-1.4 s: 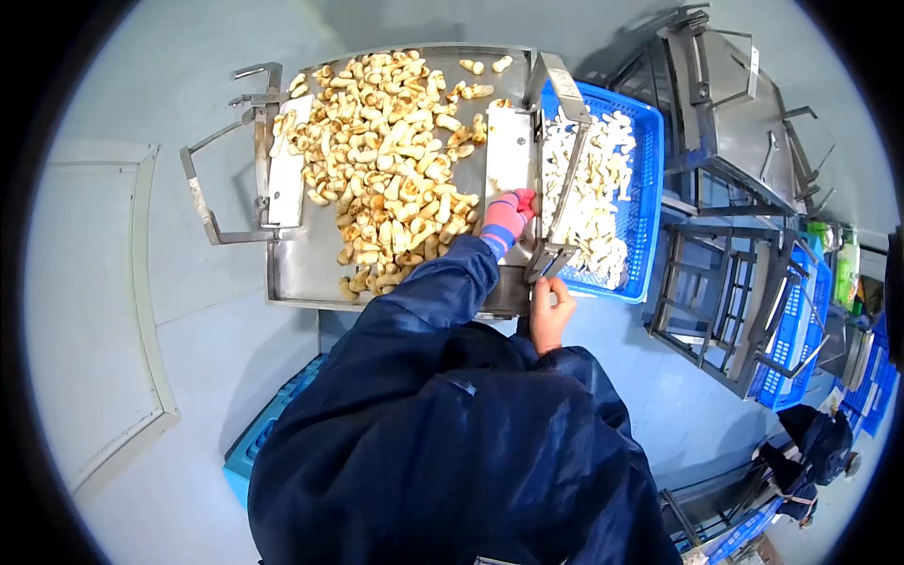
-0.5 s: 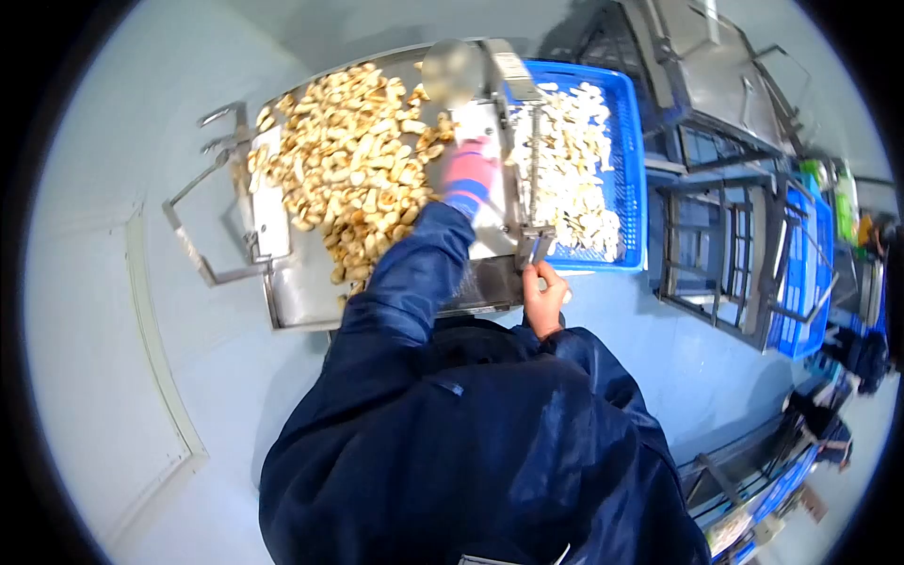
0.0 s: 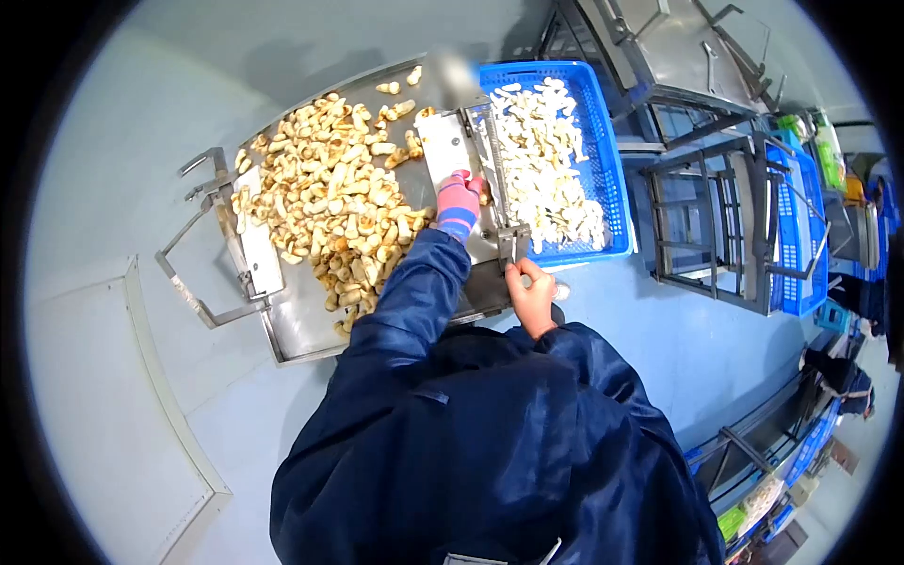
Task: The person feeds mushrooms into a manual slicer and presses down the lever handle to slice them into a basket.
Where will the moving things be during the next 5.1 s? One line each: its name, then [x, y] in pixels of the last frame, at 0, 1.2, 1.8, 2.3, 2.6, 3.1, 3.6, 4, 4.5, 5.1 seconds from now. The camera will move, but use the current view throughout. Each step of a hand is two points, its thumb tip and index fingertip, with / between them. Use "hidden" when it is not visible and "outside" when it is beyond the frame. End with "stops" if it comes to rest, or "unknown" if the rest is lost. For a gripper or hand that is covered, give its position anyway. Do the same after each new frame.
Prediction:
pale mushroom: hidden hidden hidden hidden [391, 145] [481, 189] [482, 189] stops
left hand: [479, 182]/[468, 176] [483, 204]/[483, 186] [485, 194]/[481, 184] [404, 159]/[400, 144] [410, 167]/[403, 155] [477, 194]/[474, 180] [483, 202]/[475, 182] [477, 198]/[477, 181] [479, 198]/[480, 180] [486, 186]/[485, 175]

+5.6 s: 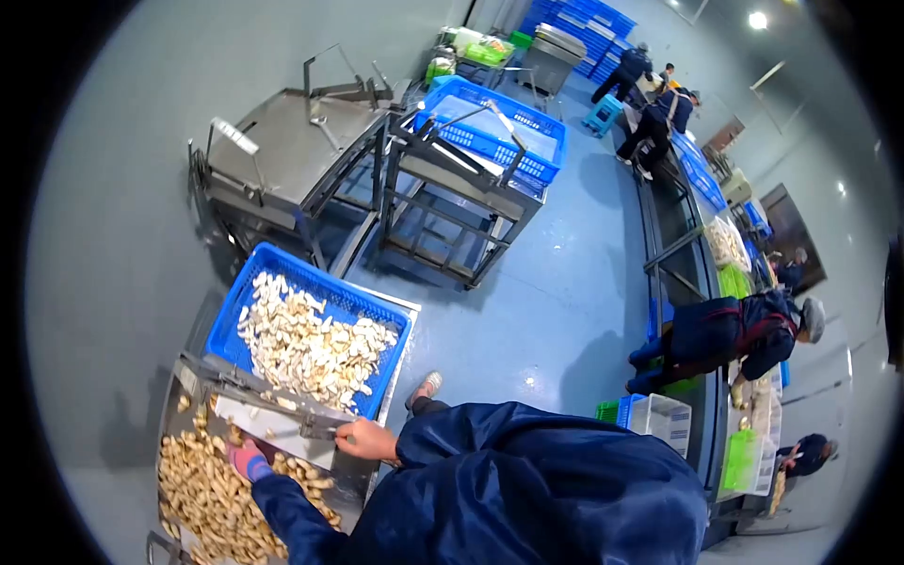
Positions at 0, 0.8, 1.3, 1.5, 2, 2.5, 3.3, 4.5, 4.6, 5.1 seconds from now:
metal slicer lever with blade: [290, 417] [279, 414] [277, 418] [276, 416] [272, 417] [269, 419] [274, 407] [282, 419] [282, 417] [273, 418]
pale mushroom: [234, 439] [262, 424] [281, 413] [285, 411] [282, 413] [292, 411] [293, 422] hidden hidden hidden
pale mushroom: hidden hidden hidden hidden hidden hidden hidden [218, 447] [218, 445] [288, 412]
left hand: [249, 435]/[230, 435] [284, 419]/[269, 410] [284, 416]/[270, 407] [286, 415]/[273, 408] [285, 416]/[272, 406] [285, 414]/[275, 406] [287, 416]/[276, 409] [245, 448]/[240, 447] [245, 446]/[238, 446] [286, 416]/[272, 412]
right hand: [339, 441]/[342, 440] [323, 446]/[328, 443] [324, 440]/[336, 442] [325, 440]/[337, 440] [319, 440]/[331, 440] [314, 440]/[327, 441] [322, 446]/[329, 443] [333, 441]/[340, 440] [335, 439]/[342, 437] [322, 438]/[332, 438]

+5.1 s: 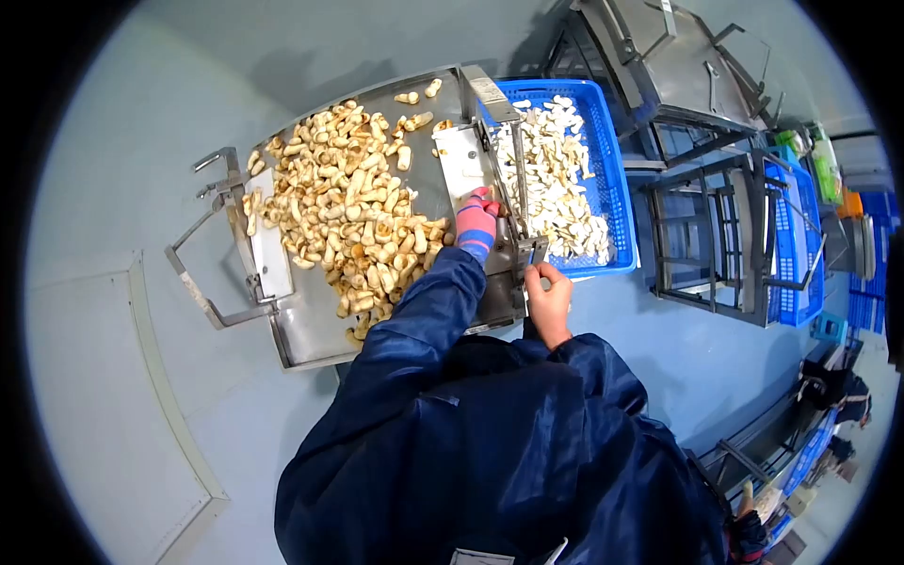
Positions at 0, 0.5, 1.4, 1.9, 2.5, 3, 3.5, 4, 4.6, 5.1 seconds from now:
pale mushroom: hidden hidden hidden hidden [456, 196] [493, 187] [499, 208] [500, 205] [501, 205] hidden
left hand: [494, 208]/[487, 191] [497, 213]/[492, 190] [500, 212]/[498, 193] [493, 195]/[491, 178] [456, 203]/[454, 186] [493, 194]/[489, 181] [496, 217]/[489, 201] [500, 215]/[495, 200] [498, 215]/[495, 199] [479, 174]/[470, 166]

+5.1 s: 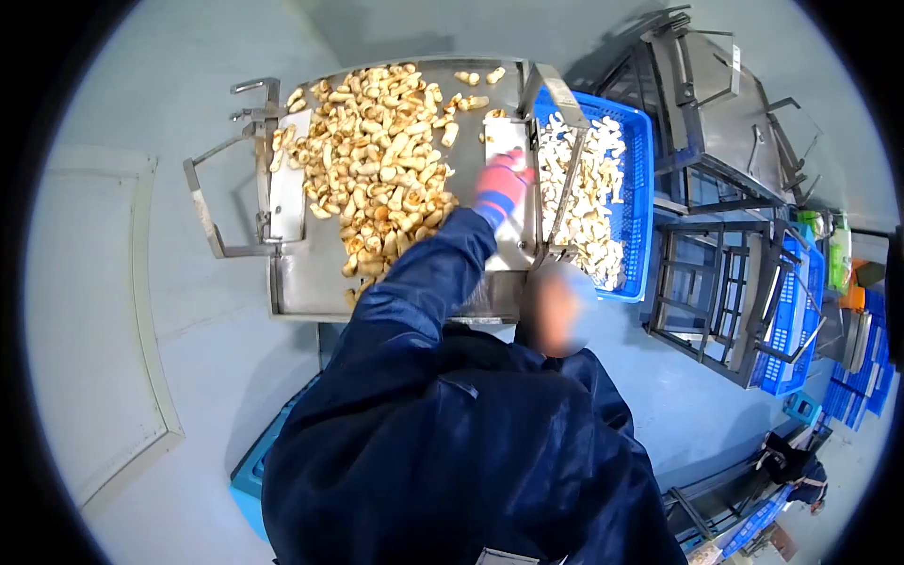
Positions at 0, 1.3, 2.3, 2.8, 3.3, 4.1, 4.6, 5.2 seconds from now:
pale mushroom: hidden hidden hidden hidden [472, 123] [509, 177] [519, 190] [533, 207]
left hand: [525, 170]/[517, 159] [531, 203]/[530, 187] [528, 208]/[533, 190] [539, 198]/[532, 189] [468, 128]/[468, 115] [513, 169]/[514, 157] [529, 214]/[532, 197] [529, 214]/[529, 198]
right hand: [546, 281]/[546, 290] [547, 284]/[553, 279] [554, 275]/[552, 284] [544, 286]/[542, 289] [550, 287]/[548, 291] [547, 287]/[546, 287] [553, 292]/[563, 280] [539, 289]/[552, 273]

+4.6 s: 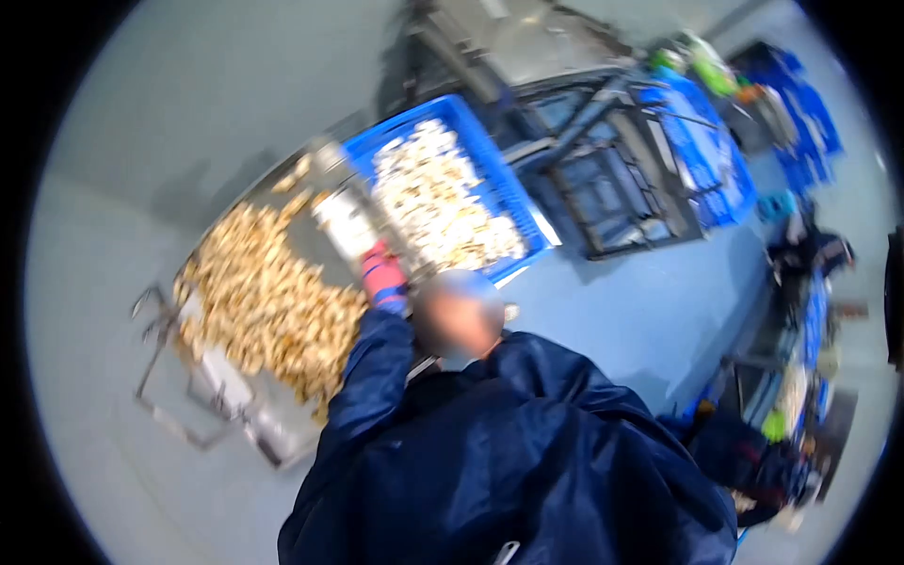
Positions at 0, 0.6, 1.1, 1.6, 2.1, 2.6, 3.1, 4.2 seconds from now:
pale mushroom: [375, 245] [393, 250] [393, 249] [392, 243] hidden hidden hidden hidden
pale mushroom: hidden hidden hidden hidden [254, 272] [389, 247] [386, 245] [395, 250]
left hand: [392, 259]/[384, 244] [395, 258]/[386, 245] [390, 259]/[386, 246] [396, 244]/[391, 237] [274, 273]/[269, 271] [383, 245]/[387, 251] [386, 251]/[378, 242] [393, 250]/[390, 240]
right hand: [443, 309]/[444, 294] [445, 309]/[447, 289] [443, 309]/[443, 295] [435, 305]/[442, 312] [436, 304]/[442, 311] [426, 294]/[437, 301] stops

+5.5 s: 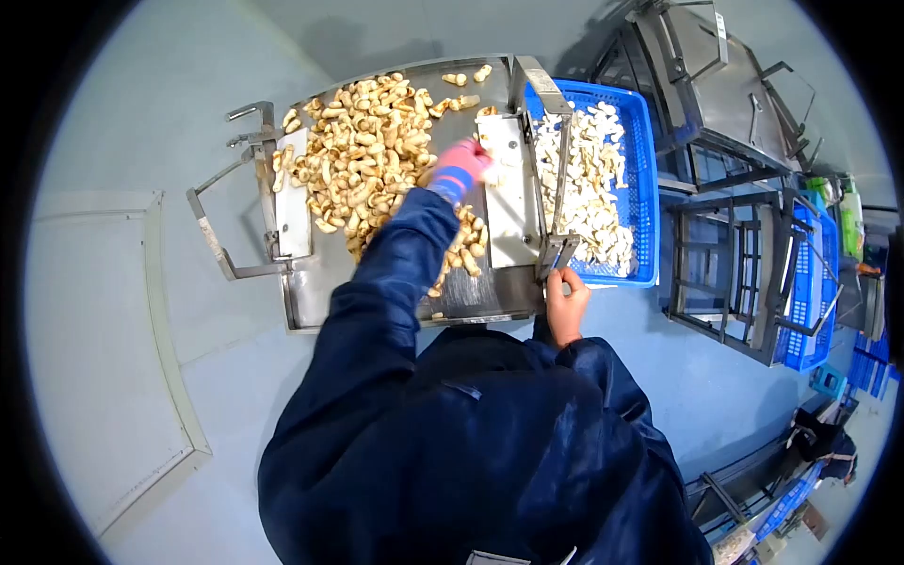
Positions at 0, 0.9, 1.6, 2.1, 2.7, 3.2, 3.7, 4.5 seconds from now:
pale mushroom: [489, 171] [534, 193] [535, 197] hidden hidden hidden hidden hidden
pale mushroom: hidden hidden hidden hidden [519, 174] [529, 200] stops
left hand: [489, 159]/[478, 156] [532, 202]/[530, 184] [532, 206]/[531, 190] [492, 172]/[492, 157] [512, 175]/[506, 167] [526, 200]/[520, 193] [526, 212]/[527, 189] [529, 206]/[529, 188]

